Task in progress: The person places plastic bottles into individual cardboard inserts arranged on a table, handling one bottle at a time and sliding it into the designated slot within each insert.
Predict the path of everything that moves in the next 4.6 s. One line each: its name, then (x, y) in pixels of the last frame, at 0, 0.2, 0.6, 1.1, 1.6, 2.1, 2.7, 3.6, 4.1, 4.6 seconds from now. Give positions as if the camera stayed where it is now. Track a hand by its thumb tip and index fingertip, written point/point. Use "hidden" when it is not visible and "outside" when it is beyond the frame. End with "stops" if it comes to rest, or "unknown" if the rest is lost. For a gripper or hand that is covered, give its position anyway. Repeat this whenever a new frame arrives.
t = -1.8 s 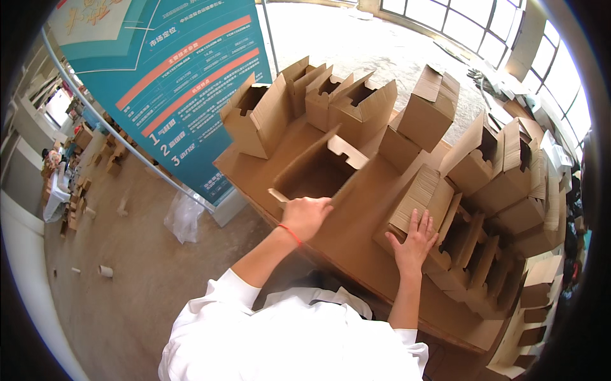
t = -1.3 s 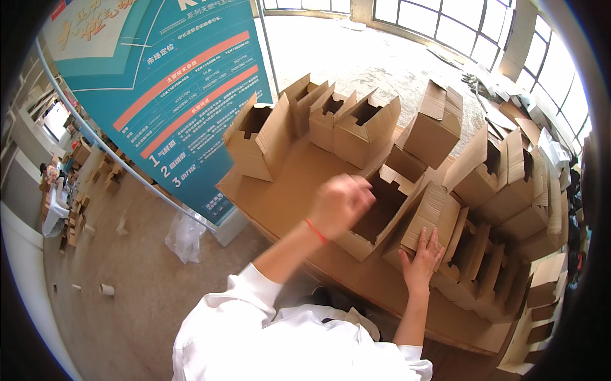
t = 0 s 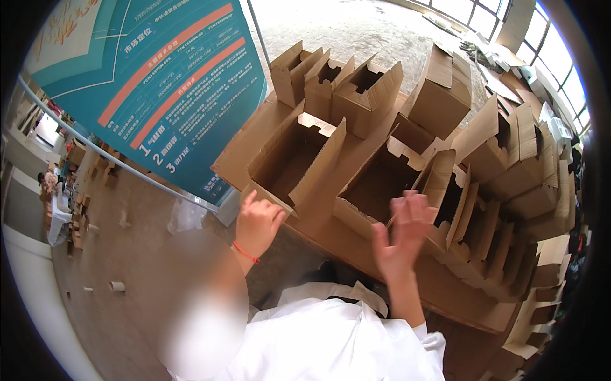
brown cardboard box: (382, 186) (382, 186) (382, 186) (382, 186) (382, 186) (382, 186) (383, 185) (386, 184) (385, 188) (402, 179)
brown cardboard box: (296, 162) (289, 161) (315, 178) (311, 176) (308, 172) (306, 166) stops
clear bottle with green cap: hidden hidden (320, 185) (315, 187) (311, 187) (309, 164) (366, 194) (378, 193) hidden hidden
left hand: (283, 212)/(278, 212) (279, 223)/(275, 220) (292, 215)/(287, 216) (305, 185)/(300, 182) (315, 200)/(308, 177) (297, 166)/(311, 153) (374, 205)/(384, 174) (353, 213)/(357, 173) (355, 220)/(369, 194) (369, 212)/(384, 187)
right hand: (372, 226)/(391, 199) (288, 217)/(277, 193) (314, 225)/(315, 225) (305, 236)/(301, 225) (305, 235)/(300, 223) (321, 228)/(338, 204) (347, 230)/(349, 229) (356, 218)/(373, 207) (358, 221)/(379, 197) (378, 214)/(383, 192)

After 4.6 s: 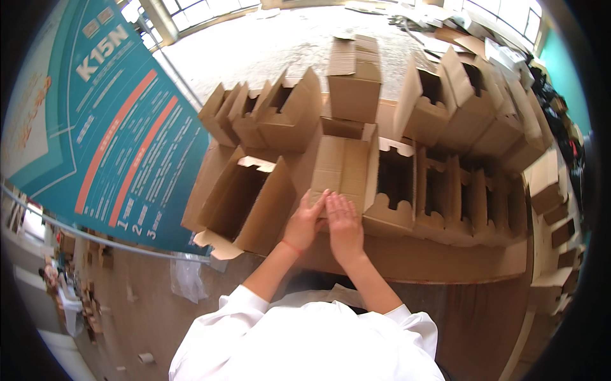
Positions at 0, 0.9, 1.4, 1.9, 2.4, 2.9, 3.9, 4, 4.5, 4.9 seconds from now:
brown cardboard box: (242, 202) (254, 196) (268, 192) (271, 191) (271, 192) (271, 191) (266, 190) (267, 189) (269, 194) (275, 188)
narrow cardboard box: (248, 116) (248, 116) (251, 112) (242, 138) (231, 191) (245, 194) (208, 184) (215, 177) stops
clear bottle with green cap: hidden hidden hidden hidden (228, 200) (217, 194) (192, 180) (198, 183) (220, 191) (279, 193)
left hand: (324, 219)/(328, 192) (237, 203)/(237, 186) (254, 125)/(255, 110) (237, 155)/(239, 160) (220, 222)/(223, 221) (247, 202)/(247, 191) (195, 196)/(197, 160) (197, 199)/(200, 162) (206, 205)/(214, 174) (285, 211)/(274, 178)
right hand: (332, 218)/(328, 196) (265, 210)/(271, 177) (292, 206)/(291, 175) (295, 205)/(294, 175) (292, 204)/(294, 176) (296, 204)/(297, 174) (292, 202)/(294, 172) (293, 202)/(294, 172) (292, 204)/(293, 173) (299, 198)/(305, 170)

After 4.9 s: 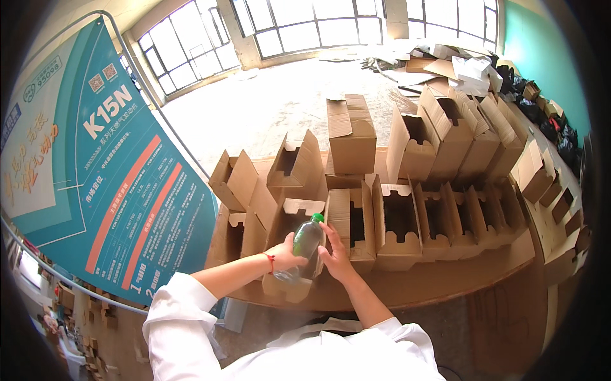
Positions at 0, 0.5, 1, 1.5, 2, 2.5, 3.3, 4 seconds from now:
brown cardboard box: (298, 243) (294, 239) (294, 238) (291, 233) (293, 237) (293, 235) (285, 239) (263, 238)
left hand: (307, 263)/(291, 235) (312, 254)/(309, 237) (273, 278)/(278, 247) (290, 259)/(283, 236) (296, 260)/(294, 244) (300, 260)/(296, 248) (281, 259)/(262, 239) (277, 256)/(261, 238)
right hand: (320, 249)/(321, 224) (320, 248)/(317, 225) (322, 249)/(319, 225) (293, 263)/(296, 239) (302, 261)/(307, 237) (304, 260)/(312, 234) (290, 266)/(302, 237) (283, 267)/(292, 242)

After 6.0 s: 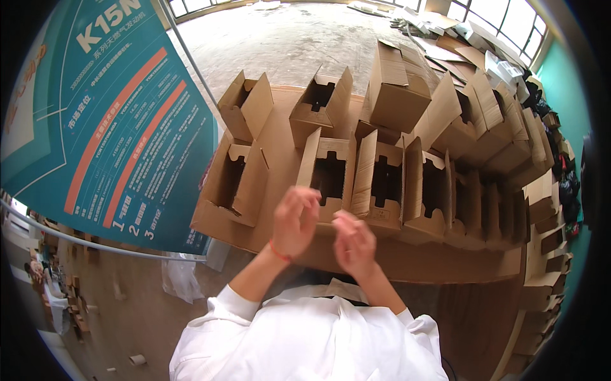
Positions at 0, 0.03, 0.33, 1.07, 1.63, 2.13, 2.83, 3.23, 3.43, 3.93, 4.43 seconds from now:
brown cardboard box: (327, 179) (327, 179) (328, 178) (327, 180) (325, 176) (326, 180) (300, 174) (306, 173) (282, 171) (212, 158) (212, 158)
narrow cardboard box: (237, 181) (237, 181) (237, 181) (237, 181) (237, 181) (253, 185) (286, 190) (286, 190) (286, 190) (285, 190) (290, 184)
clear bottle with green cap: hidden hidden (317, 187) (317, 187) hidden hidden hidden (331, 194) (307, 174) (210, 173) (261, 191)
left hand: (315, 201)/(313, 185) (320, 211)/(319, 196) (322, 223)/(317, 202) (314, 219)/(309, 203) (293, 230)/(290, 204) (232, 196)/(230, 175) (317, 253)/(322, 229) (318, 244)/(323, 223) (308, 246)/(316, 225) (261, 197)/(252, 170) (261, 200)/(260, 174)
right hand: (341, 231)/(346, 210) (332, 235)/(333, 214) (315, 218)/(316, 195) (312, 221)/(313, 204) (323, 204)/(328, 196) (332, 205)/(339, 198) (338, 216)/(343, 220) (327, 194)/(345, 188) (327, 187)/(344, 162) (278, 203)/(281, 166) (279, 199)/(273, 184)

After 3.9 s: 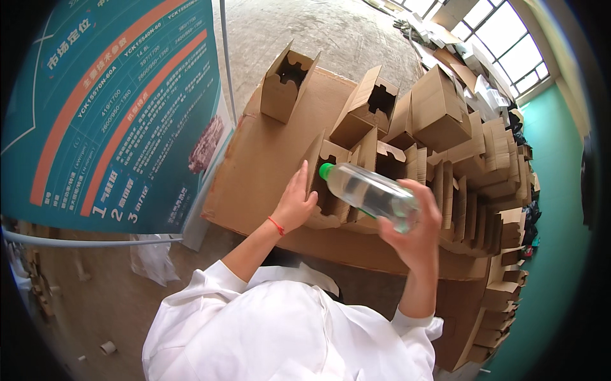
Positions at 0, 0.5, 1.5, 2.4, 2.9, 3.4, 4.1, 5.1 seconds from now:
brown cardboard box: (434, 190) (434, 190) (434, 190) (406, 190) (404, 195) (400, 193) (409, 185) (409, 185)
brown cardboard box: (384, 171) (384, 171) (372, 175) (364, 170) (362, 175) (363, 177) (354, 171) (356, 168)
narrow cardboard box: (327, 186) (334, 180) (298, 172) (285, 168) stops
clear bottle with green cap: hidden hidden hidden hidden hidden (379, 212) hidden (342, 180)
clear bottle with green cap: (370, 193) (327, 191) (290, 177) stops
left hand: (314, 193)/(303, 161) (309, 196)/(309, 166) (267, 170)/(268, 155) (353, 228)/(362, 198) (377, 223)/(361, 180) (368, 211)/(363, 183) (362, 226)/(364, 187) (334, 218)/(334, 216)
right hand: (384, 218)/(400, 185) (326, 195)/(323, 179) (331, 183)/(334, 189) (382, 194)/(386, 204) (377, 227)/(371, 233) (376, 212)/(378, 208) (360, 202)/(357, 207) (332, 193)/(343, 168)

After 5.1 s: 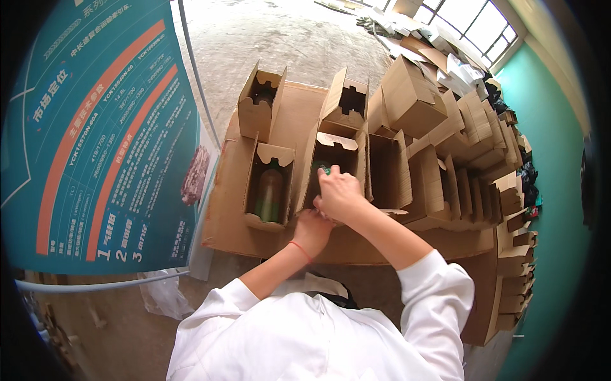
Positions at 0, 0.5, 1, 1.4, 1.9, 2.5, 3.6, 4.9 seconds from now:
brown cardboard box: (431, 187) (431, 187) (431, 187) (431, 187) (431, 187) (431, 187) (431, 187) (426, 201)
brown cardboard box: (388, 176) (388, 176) (388, 176) (388, 176) (388, 176) (386, 174) (374, 190) (376, 191)
brown cardboard box: (336, 171) (336, 175) (330, 174) (333, 171) (328, 173) (328, 172) (327, 170) (324, 177)
left hand: (327, 223)/(327, 221) (323, 223)/(323, 224) (329, 223)/(324, 218) (329, 222)/(333, 192) (328, 224)/(326, 187) (334, 219)/(341, 190) (343, 203)/(337, 175) (347, 206)/(342, 177)
right hand: (320, 200)/(327, 173) (305, 197)/(313, 190) (361, 199)/(363, 197) (345, 193)/(353, 176) (333, 201)/(334, 185) (358, 204)/(363, 204) (337, 235)/(349, 214) (431, 215)/(426, 214)

